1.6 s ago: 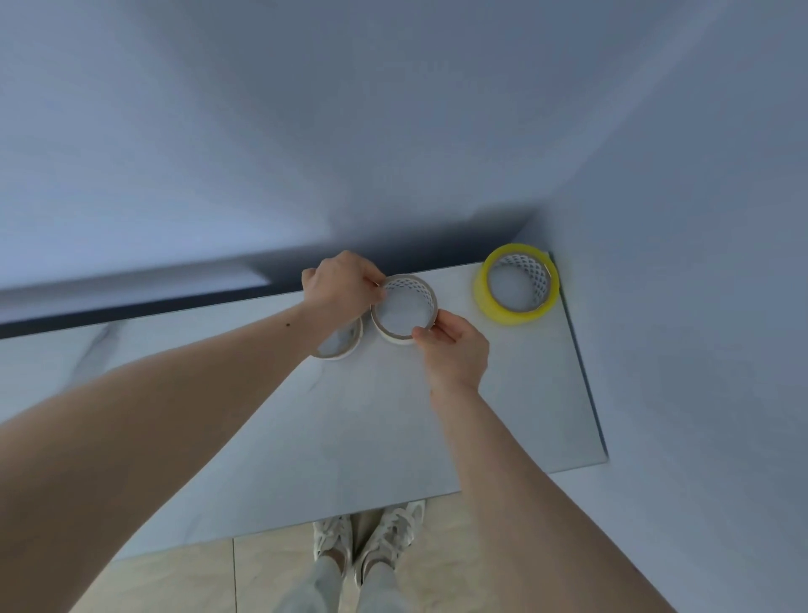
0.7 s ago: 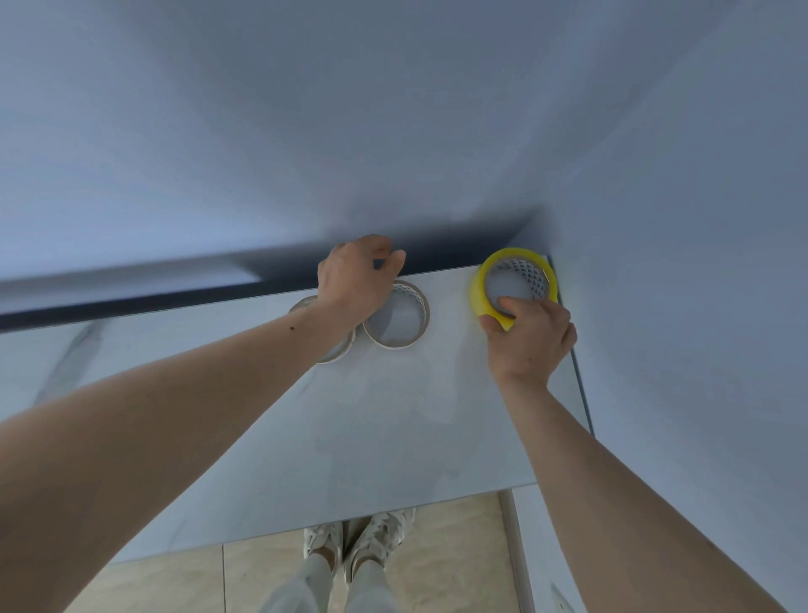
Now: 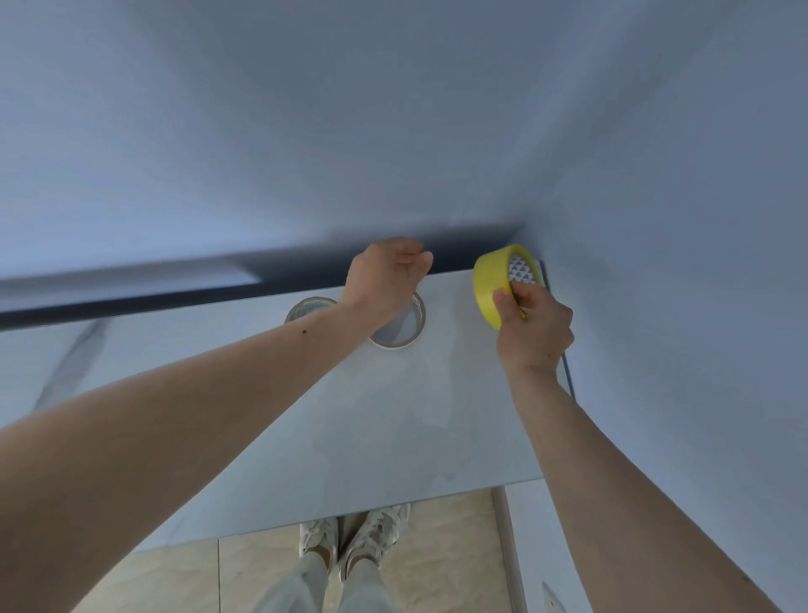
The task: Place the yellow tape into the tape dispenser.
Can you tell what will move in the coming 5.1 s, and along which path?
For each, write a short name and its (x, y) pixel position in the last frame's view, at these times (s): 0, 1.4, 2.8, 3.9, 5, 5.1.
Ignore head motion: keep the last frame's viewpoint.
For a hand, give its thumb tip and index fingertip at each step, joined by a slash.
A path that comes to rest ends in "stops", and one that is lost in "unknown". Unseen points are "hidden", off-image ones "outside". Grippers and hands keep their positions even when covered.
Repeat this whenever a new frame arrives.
yellow tape roll: (506, 283) (91, 481) hidden hidden outside outside
left hand: (427, 254)/(423, 248) (38, 381)/(134, 395) unknown
right hand: (501, 289)/(500, 290) (67, 433)/(79, 349) unknown

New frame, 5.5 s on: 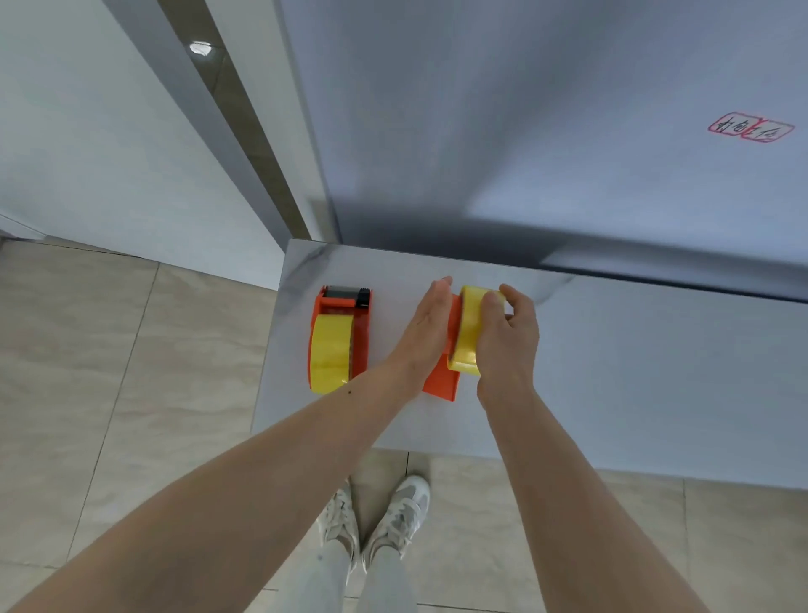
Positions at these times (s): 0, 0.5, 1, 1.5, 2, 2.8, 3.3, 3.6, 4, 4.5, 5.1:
yellow tape roll: (470, 330) (452, 327) (452, 348) (438, 370) stops
left hand: (445, 275)/(452, 273) (454, 274)/(461, 293) (447, 308)/(448, 299) (432, 322)/(445, 322) (430, 336)/(432, 359) (434, 326)/(420, 366) (433, 326)/(417, 366) (434, 329)/(417, 367) stops
right hand: (500, 295)/(504, 283) (478, 293)/(483, 282) (472, 321)/(475, 310) (454, 339)/(461, 336) (472, 327)/(454, 347) (461, 323)/(459, 343) (456, 330)/(464, 344) (458, 329)/(464, 336) (465, 337)/(460, 346) (458, 333)/(458, 342) (460, 332)/(463, 344)

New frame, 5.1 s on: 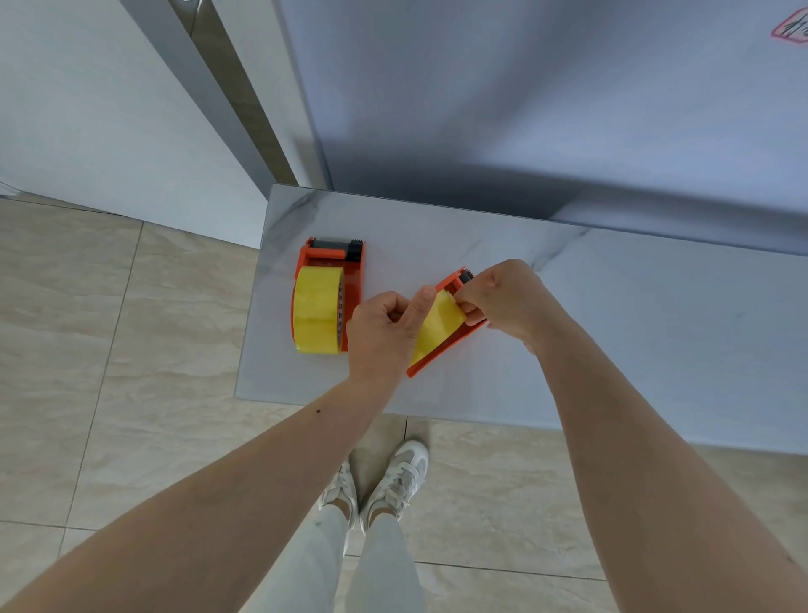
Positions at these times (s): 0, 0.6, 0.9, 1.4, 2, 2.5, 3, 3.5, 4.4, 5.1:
yellow tape roll: (434, 325) (433, 327) (434, 327) (434, 327) (436, 326) (423, 344) (419, 351) (419, 363) (401, 383) (407, 336)
orange tape dispenser: (442, 320) (440, 321) (442, 322) (446, 320) (450, 324) (439, 333) (436, 340) (440, 349) (432, 370) (439, 298)
left hand: (431, 287)/(412, 326) (425, 287)/(406, 329) (428, 288)/(408, 330) (417, 284)/(411, 319) (478, 342)/(428, 306) (456, 355)/(414, 314) (444, 364)/(410, 326) (459, 374)/(415, 348) (442, 388)/(399, 361) (404, 294)/(387, 319)
right hand: (462, 287)/(464, 301) (466, 297)/(469, 318) (459, 289)/(470, 315) (464, 317)/(472, 334) (496, 292)/(493, 304) (518, 275)/(502, 279) (493, 288)/(493, 278) (515, 261)/(512, 248) (582, 206)/(581, 193) (535, 313)/(551, 296)

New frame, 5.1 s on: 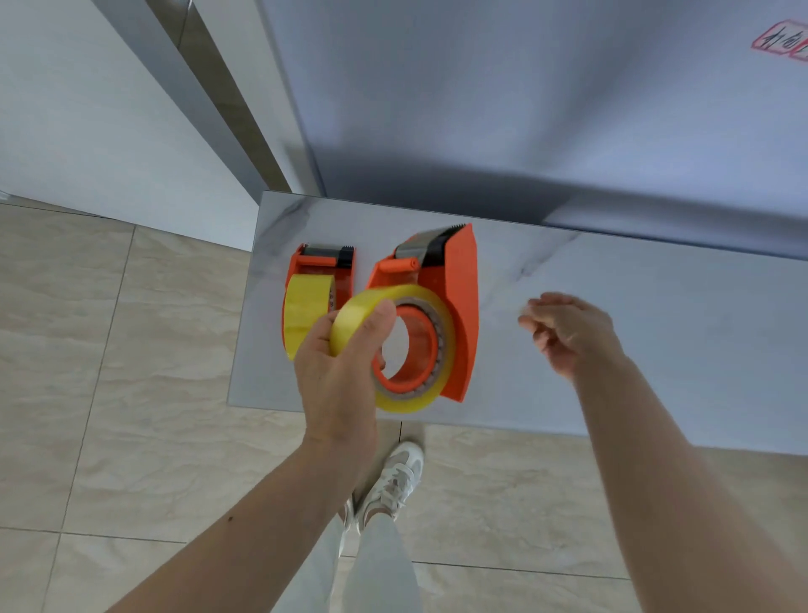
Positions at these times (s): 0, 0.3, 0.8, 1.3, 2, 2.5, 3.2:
yellow tape roll: (395, 348) (402, 304) (397, 291) (414, 304) (411, 311) (407, 312) (408, 321)
orange tape dispenser: (427, 310) (433, 270) (421, 266) (422, 291) (411, 296) stops
left hand: (391, 306)/(376, 330) (399, 256)/(389, 278) (408, 240)/(379, 258) (440, 284)/(410, 285) (430, 294)/(402, 290) (428, 299)/(397, 293) (425, 304)/(377, 299)
right hand: (525, 319)/(539, 303) (457, 348)/(466, 333) (456, 341)/(427, 340) (453, 330)/(412, 333) (449, 325)/(402, 327) (448, 326)/(400, 327) (446, 354)/(424, 383)

